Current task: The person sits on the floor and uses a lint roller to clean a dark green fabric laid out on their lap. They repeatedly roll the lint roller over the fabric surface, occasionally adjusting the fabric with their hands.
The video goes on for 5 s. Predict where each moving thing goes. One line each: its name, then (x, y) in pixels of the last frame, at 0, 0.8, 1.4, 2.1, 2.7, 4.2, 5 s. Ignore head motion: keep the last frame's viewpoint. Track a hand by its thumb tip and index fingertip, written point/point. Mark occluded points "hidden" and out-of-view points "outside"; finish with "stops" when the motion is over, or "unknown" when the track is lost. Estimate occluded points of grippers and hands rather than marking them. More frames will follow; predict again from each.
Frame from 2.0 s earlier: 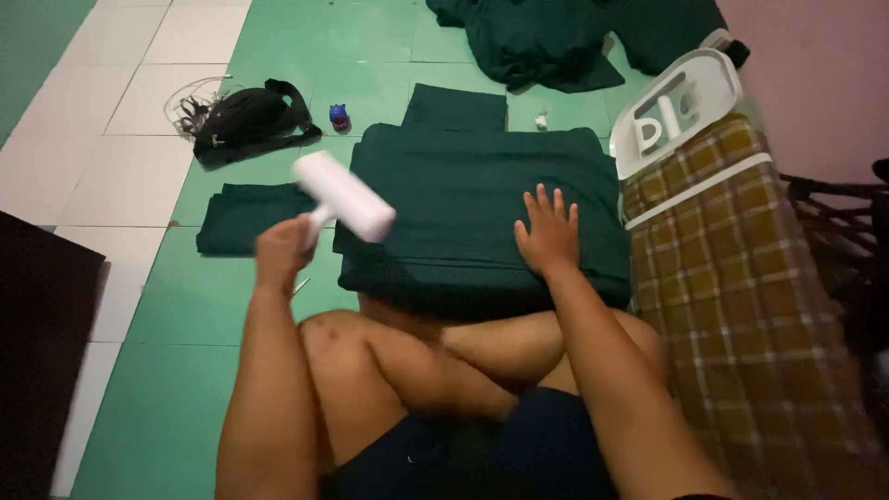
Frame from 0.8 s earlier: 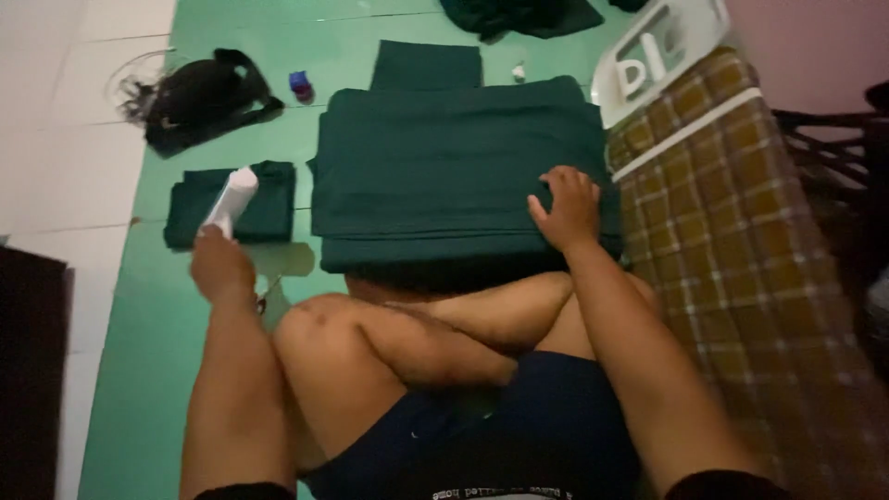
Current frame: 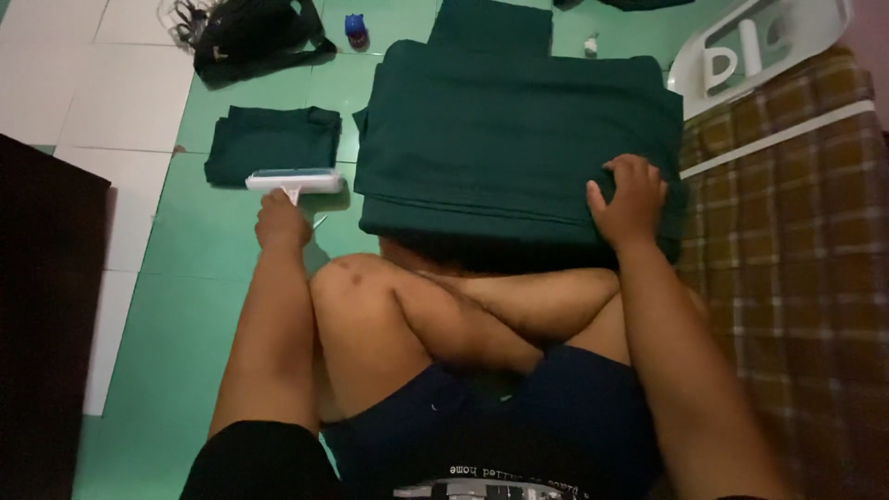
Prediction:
dark green fabric: (517, 146) (517, 146) (519, 151) (518, 142) (511, 187) (515, 183) (524, 191)
left hand: (297, 219)/(283, 203) (416, 118)/(413, 87) (407, 86)/(405, 72) (405, 157)/(410, 135) (390, 193)/(390, 187) (384, 182)/(383, 176) (456, 199)/(445, 198)
right hand: (594, 184)/(607, 170) (575, 158)/(594, 121) (633, 115)/(650, 105) (634, 174)/(632, 149) (625, 229)/(635, 222) (648, 223)/(646, 201) (494, 222)/(475, 231)

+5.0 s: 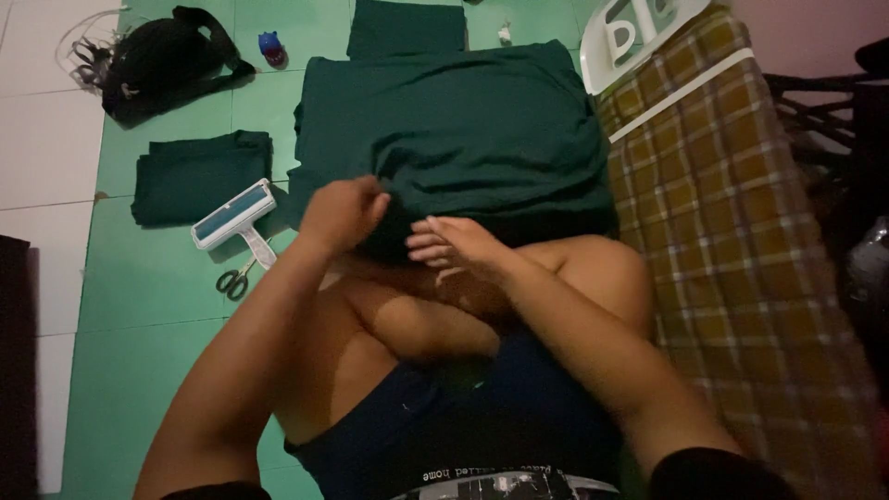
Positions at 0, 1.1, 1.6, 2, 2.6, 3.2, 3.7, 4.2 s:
dark green fabric: (451, 181) (472, 179) (389, 172) (378, 197) (448, 159) (451, 147) (443, 140) (451, 138)
left hand: (388, 199)/(379, 200) (459, 99)/(456, 105) (190, 162)/(207, 145) (148, 200)/(146, 231) (293, 90)/(288, 94) (308, 87)/(295, 79) (380, 196)/(370, 195) (469, 254)/(471, 249)
right hand: (427, 214)/(414, 228) (448, 245)/(461, 243) (506, 189)/(499, 170) (593, 141)/(594, 149) (597, 67)/(599, 68) (571, 75)/(568, 70) (503, 221)/(505, 224) (500, 169)/(520, 163)

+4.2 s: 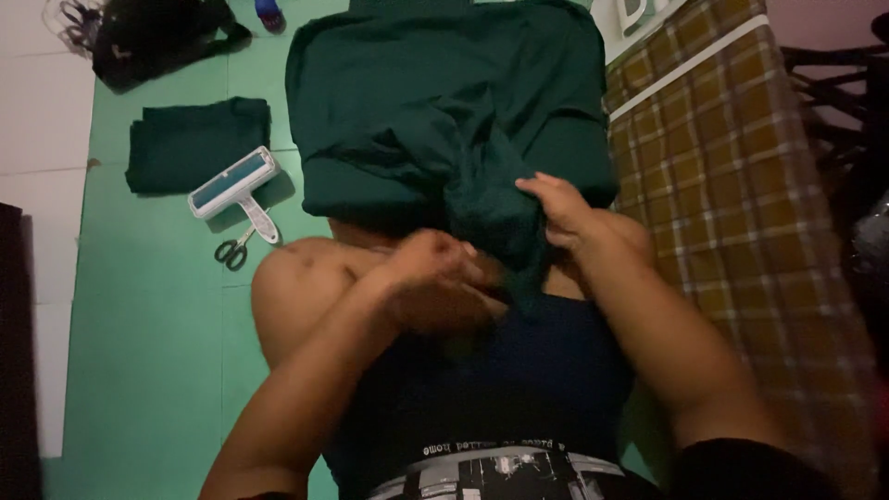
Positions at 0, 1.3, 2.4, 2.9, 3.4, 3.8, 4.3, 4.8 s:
dark green fabric: (456, 139) (434, 157) (451, 206) (449, 183) (439, 151) (443, 134) (434, 125) (435, 122)
left hand: (473, 263)/(475, 256) (253, 182)/(237, 178) (289, 68)/(290, 70) (313, 86)/(297, 72) (315, 197)/(294, 193) (314, 200)/(304, 199) (309, 201)/(297, 206) (308, 190)/(299, 197)
right hand: (507, 174)/(526, 166) (600, 220)/(613, 226) (597, 62)/(596, 67) (593, 60)/(597, 44) (571, 180)/(578, 180) (613, 139)/(619, 139) (569, 196)/(609, 203) (594, 129)/(601, 138)

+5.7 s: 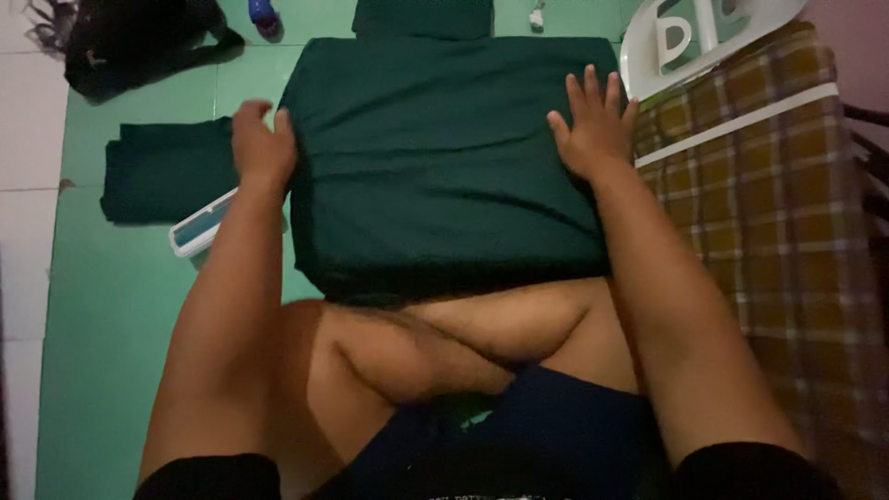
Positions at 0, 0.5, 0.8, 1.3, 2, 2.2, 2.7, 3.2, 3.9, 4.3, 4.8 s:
white lint roller: (203, 225) (203, 225) (203, 225) (203, 225) (203, 225) (203, 225) (203, 225) (203, 225) (203, 225) (203, 225) (227, 234)
dark green fabric: (451, 164) (471, 180) (478, 171) (457, 149) (460, 160) (456, 165) (447, 170) (462, 159) stops
left hand: (281, 113)/(270, 103) (304, 51)/(302, 50) (323, 57)/(312, 47) (322, 215)/(298, 193) (305, 205)/(301, 212) (289, 237)/(284, 245) (275, 253)/(270, 253) (357, 121)/(342, 78) (297, 119)/(291, 117) (238, 233)/(205, 185) (251, 233)/(214, 238)
right hand: (552, 113)/(571, 75) (631, 68)/(632, 69) (629, 75)/(637, 69) (608, 191)/(629, 167) (607, 189)/(618, 194) (629, 205)/(638, 213) (616, 242)/(633, 241) (525, 135)/(534, 98) (501, 134)/(515, 88) (502, 135)/(523, 95) (508, 137)/(529, 98)

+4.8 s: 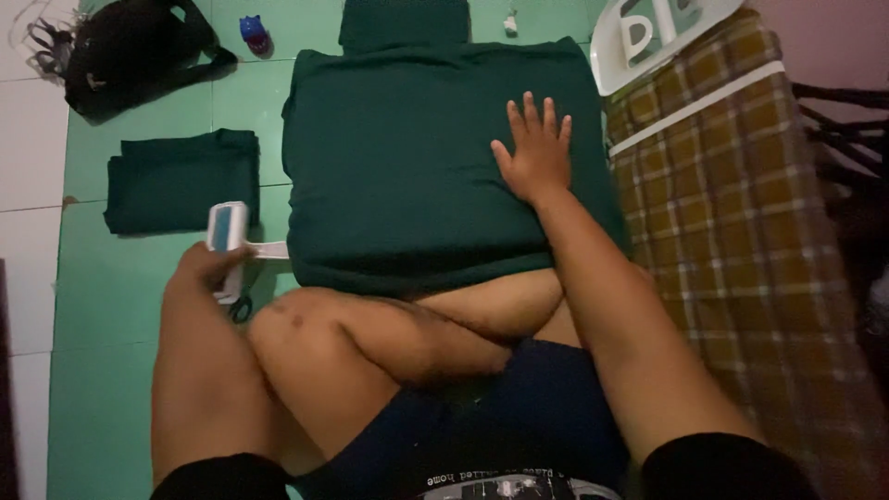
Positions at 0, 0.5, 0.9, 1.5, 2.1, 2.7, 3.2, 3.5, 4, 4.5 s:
white lint roller: (231, 250) (168, 147) (493, 153) (499, 147) (615, 89) (592, 74) (509, 134) (510, 126) stops
left hand: (252, 249)/(216, 256) (200, 145)/(138, 128) (476, 140)/(466, 108) (445, 158)/(430, 120) (417, 143)/(388, 113) stops
right hand: (493, 143)/(511, 106) (476, 167)/(493, 122) (538, 121)/(477, 144) (522, 127)/(515, 130) (648, 83)/(648, 84) (625, 81)/(626, 86) (539, 124)/(554, 84) (524, 52)/(522, 47) (517, 55)/(523, 60) (518, 58)/(518, 59)

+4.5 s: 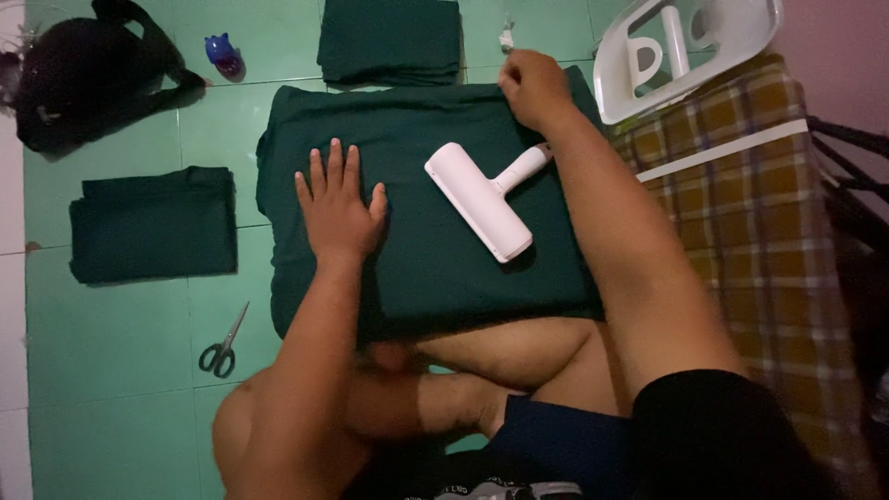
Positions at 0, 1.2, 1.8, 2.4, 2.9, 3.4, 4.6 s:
white lint roller: (482, 199) (482, 199) (486, 187) (517, 103) (517, 86) (508, 98) (511, 197)
left hand: (380, 187)/(351, 147) (286, 226)/(300, 246) (423, 165)/(400, 129) (375, 135)/(347, 95) (378, 134)/(351, 95) (380, 132)/(352, 92) (384, 132)/(356, 90)
right hand: (502, 79)/(501, 79) (593, 161)/(587, 186) (504, 100)/(490, 119) (571, 47)/(544, 76) (573, 32)/(560, 53) (549, 39)/(549, 55) (519, 31)/(524, 35)

